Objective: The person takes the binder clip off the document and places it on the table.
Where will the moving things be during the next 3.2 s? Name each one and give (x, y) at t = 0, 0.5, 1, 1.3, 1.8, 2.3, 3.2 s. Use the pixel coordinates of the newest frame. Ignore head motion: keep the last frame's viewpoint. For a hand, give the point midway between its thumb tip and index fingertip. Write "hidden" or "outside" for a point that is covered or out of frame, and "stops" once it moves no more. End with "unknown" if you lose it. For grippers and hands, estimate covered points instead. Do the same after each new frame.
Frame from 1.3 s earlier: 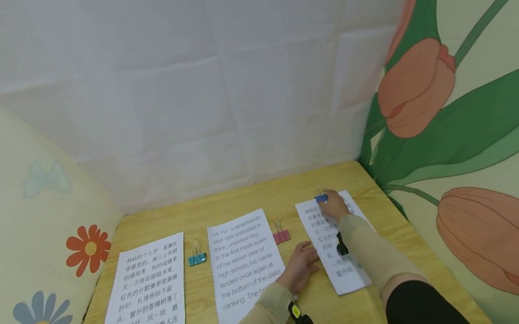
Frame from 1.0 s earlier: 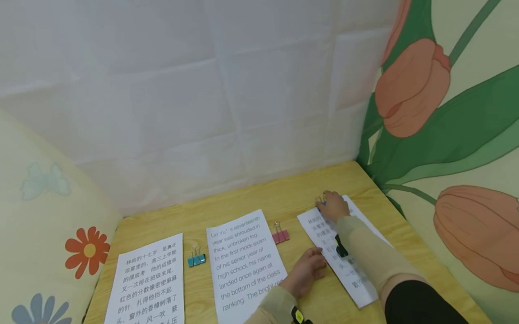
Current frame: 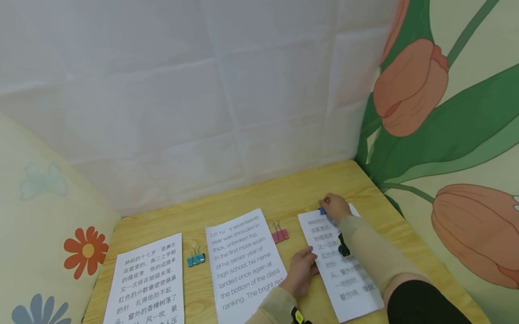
white document with Chinese text: (345, 258) (343, 258) (345, 262) (342, 264) (343, 266) (340, 268) (334, 268)

